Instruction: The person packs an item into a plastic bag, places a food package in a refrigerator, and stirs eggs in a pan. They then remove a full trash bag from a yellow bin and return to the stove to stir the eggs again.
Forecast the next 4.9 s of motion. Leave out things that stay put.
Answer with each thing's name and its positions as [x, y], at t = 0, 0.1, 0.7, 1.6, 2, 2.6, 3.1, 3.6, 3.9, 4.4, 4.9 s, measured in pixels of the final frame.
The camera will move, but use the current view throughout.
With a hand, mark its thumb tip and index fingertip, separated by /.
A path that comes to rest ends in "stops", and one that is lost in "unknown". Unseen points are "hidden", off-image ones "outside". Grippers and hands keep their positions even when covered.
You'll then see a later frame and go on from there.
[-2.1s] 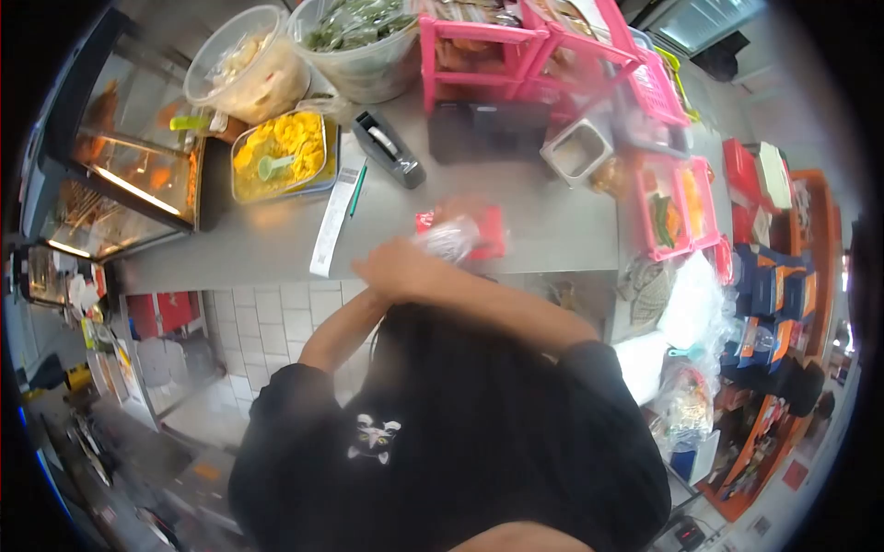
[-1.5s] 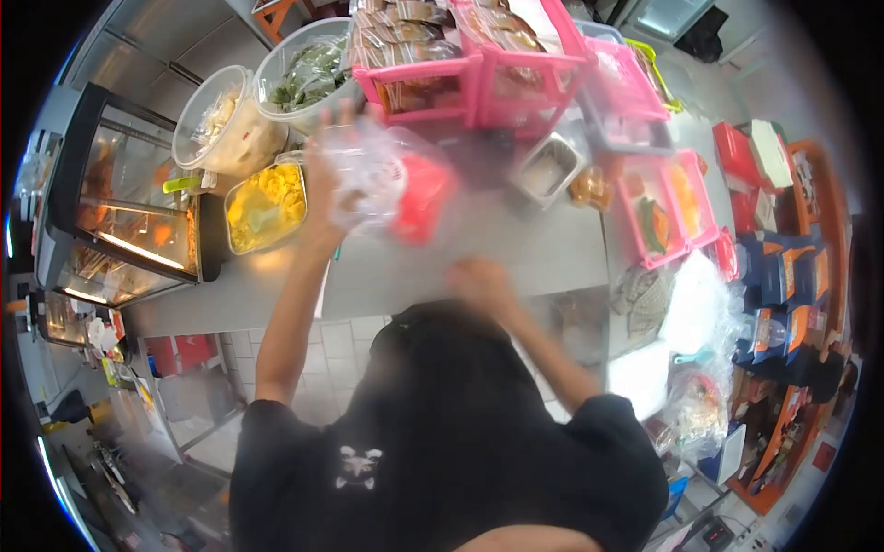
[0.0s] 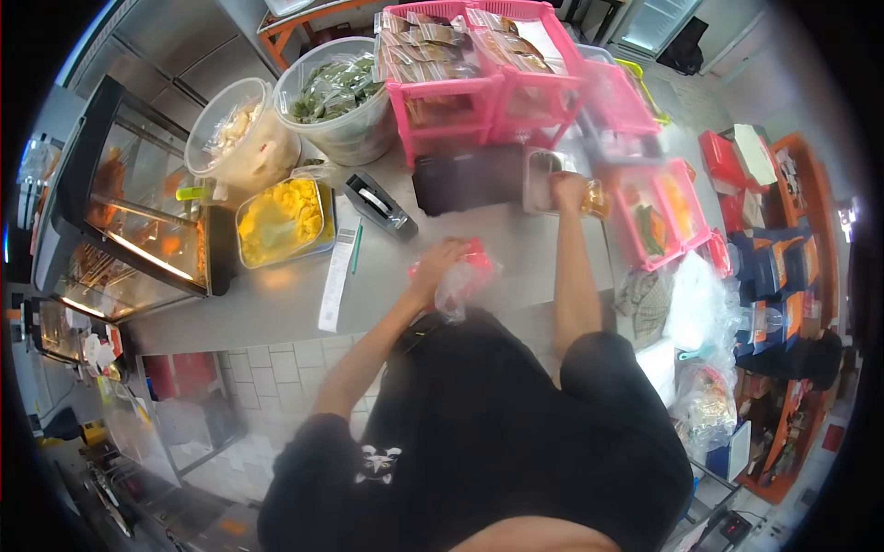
clear plastic bag with red food box: [460, 273] [466, 274] [454, 284] [438, 262] [437, 263] [443, 261] [439, 272] stops
long white paper receipt: [336, 277] [336, 277] [336, 277] [336, 277] [336, 277] [336, 277] [324, 276] [322, 229] [313, 271] [325, 302] [428, 306]
black tape dispenser: [378, 206] [378, 206] [378, 206] [378, 206] [378, 206] [378, 206] [378, 206] [375, 203] [380, 200] [356, 210] [356, 210]
left hand: [467, 264]/[470, 248] [456, 269]/[457, 253] [439, 276]/[443, 264] [443, 262]/[440, 260] [444, 264]/[441, 263] [444, 262]/[439, 255] [350, 233]/[343, 222] [351, 232]/[343, 229] [322, 212]/[319, 209] [382, 239]/[384, 232] [430, 322]/[426, 314]
right hand: [548, 180]/[549, 180] [553, 181]/[555, 180] [476, 240]/[475, 244] [457, 254]/[455, 257] [450, 266]/[450, 267] [459, 253]/[462, 249] [421, 225]/[422, 208] [397, 212]/[406, 209] [417, 213]/[425, 215] [405, 230]/[388, 167] [504, 251]/[491, 231]

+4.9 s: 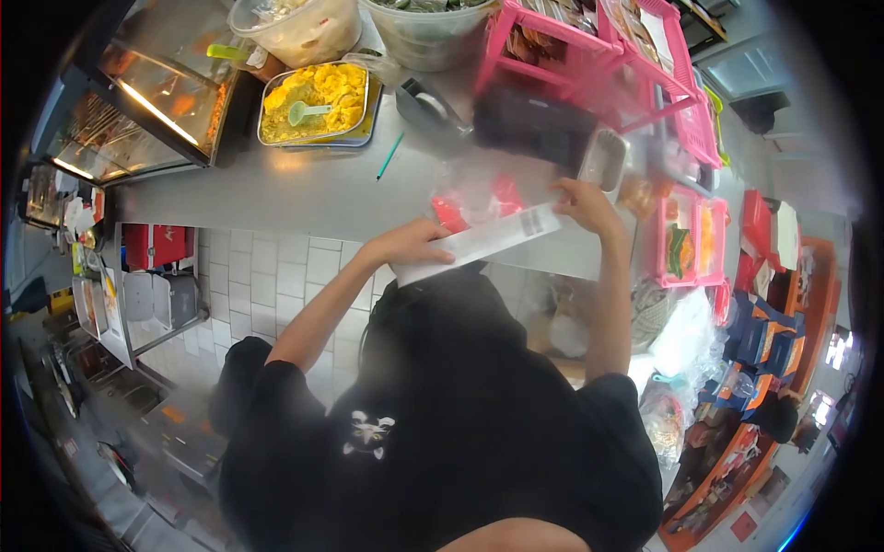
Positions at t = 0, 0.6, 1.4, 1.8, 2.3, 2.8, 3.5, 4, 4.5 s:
clear plastic bag with red food box: [477, 200] [448, 207] [465, 203] [471, 201] [491, 213] [644, 371] [571, 522] [591, 504] [668, 477]
long white paper receipt: [478, 241] [449, 229] [465, 226] [473, 215] hidden hidden [552, 550] [587, 524] [673, 494]
left hand: [454, 256]/[450, 245] [422, 259]/[424, 254] [444, 254]/[442, 254] [443, 251]/[439, 248] [506, 220]/[516, 193] [628, 397]/[647, 374] outside outside [716, 551]/[726, 548]
right hand: [549, 211]/[543, 186] [478, 137]/[487, 126] [499, 199]/[508, 186] [494, 243]/[502, 243] [470, 248]/[513, 217] [663, 389]/[659, 372] [566, 530]/[565, 522] [595, 509]/[593, 502] [675, 483]/[675, 475]

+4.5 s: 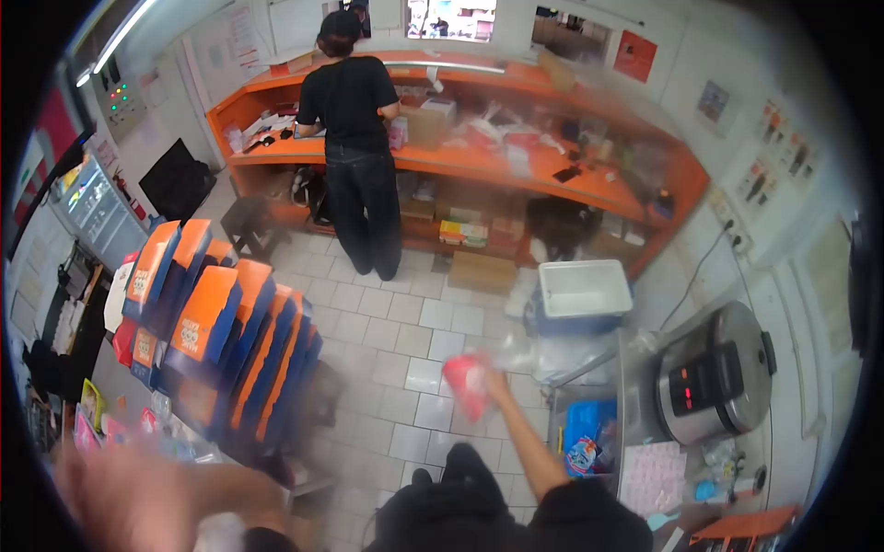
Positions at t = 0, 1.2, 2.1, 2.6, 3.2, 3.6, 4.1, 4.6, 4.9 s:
right hand: [484, 358]/[473, 357] [489, 408]/[485, 414] outside outside unknown

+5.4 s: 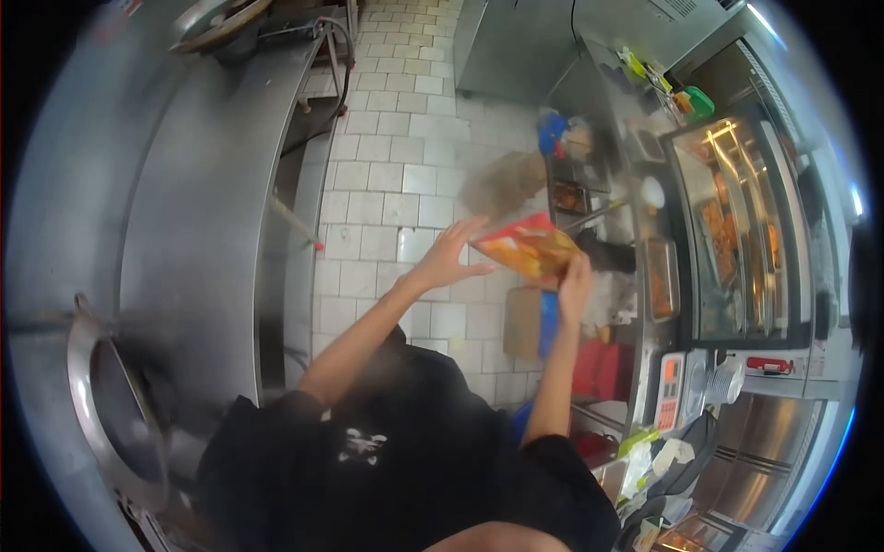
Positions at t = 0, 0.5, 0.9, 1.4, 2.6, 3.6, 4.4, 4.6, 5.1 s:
red and gold food package: [528, 248] [450, 16] outside outside outside outside stops
left hand: [490, 262]/[485, 219] [458, 14]/outside outside outside outside outside unknown
right hand: [576, 256]/[567, 253] [473, 1]/[465, 3] outside outside outside outside outside outside outside

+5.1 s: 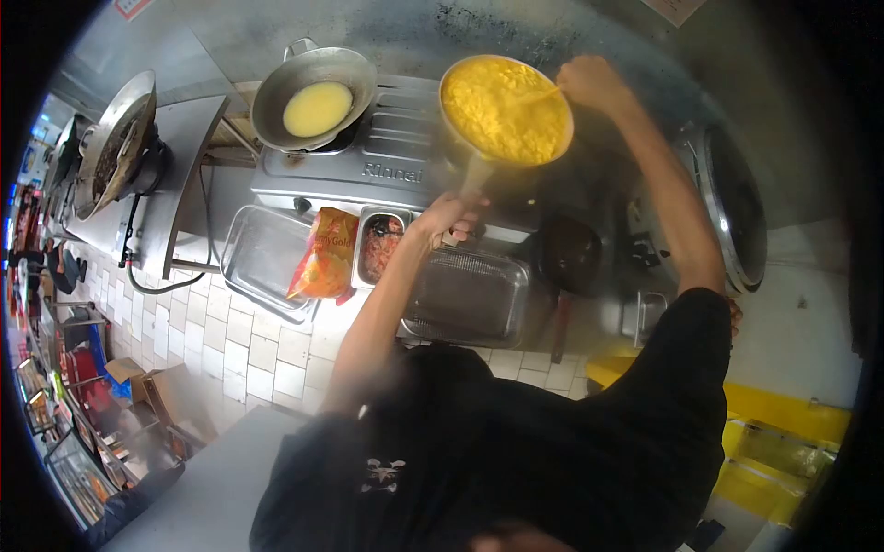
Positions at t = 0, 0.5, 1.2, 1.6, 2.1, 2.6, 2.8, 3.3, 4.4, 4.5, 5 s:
yellow spatula: [541, 95] [567, 133] [528, 104] [526, 113] [516, 106] [541, 73] [522, 72] [544, 61] [522, 118] stops
right hand: [569, 87]/[572, 83] [591, 121]/[590, 114] [569, 107]/[559, 98] [564, 113]/[565, 114] [549, 102]/[553, 103] [567, 73]/[561, 70] [532, 73]/[526, 74] [588, 48]/[572, 46] [557, 106]/[548, 102] [551, 112]/[545, 106] [545, 120]/[545, 116]

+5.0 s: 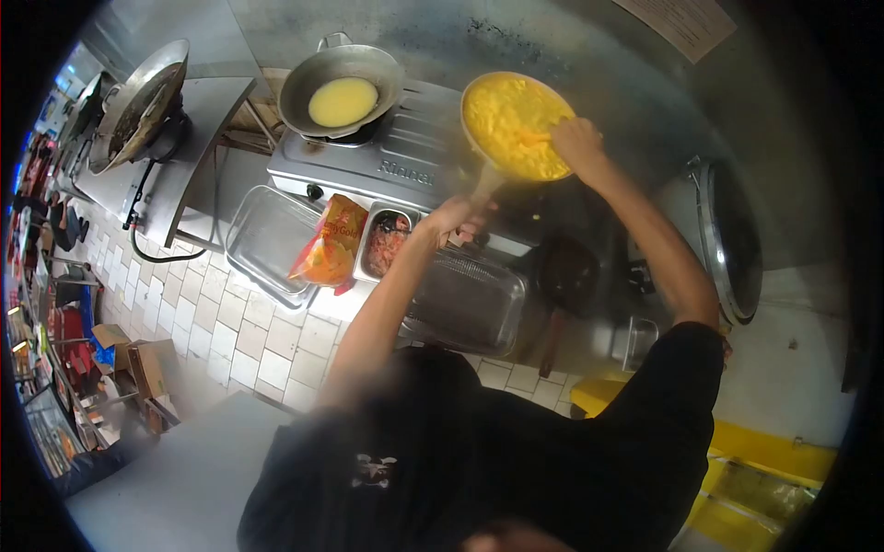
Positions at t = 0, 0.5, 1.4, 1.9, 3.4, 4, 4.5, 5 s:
red and gold food package: [331, 243] [331, 243] [331, 243] [331, 243] [331, 266] [377, 478] outside outside
yellow spatula: [540, 138] [547, 143] [590, 198] [550, 158] [484, 189] [484, 189] hidden hidden
left hand: [486, 196]/[495, 209] [491, 245]/[488, 245] [478, 236]/[478, 246] [474, 262]/[479, 272] [333, 268]/[327, 267] [392, 482]/[384, 483] outside outside
right hand: [558, 138]/[559, 135] [574, 175]/[570, 155] [598, 250]/[598, 231] [563, 190]/[562, 174] [385, 297]/[380, 290] [392, 404]/[392, 402] [427, 485]/[432, 478] outside

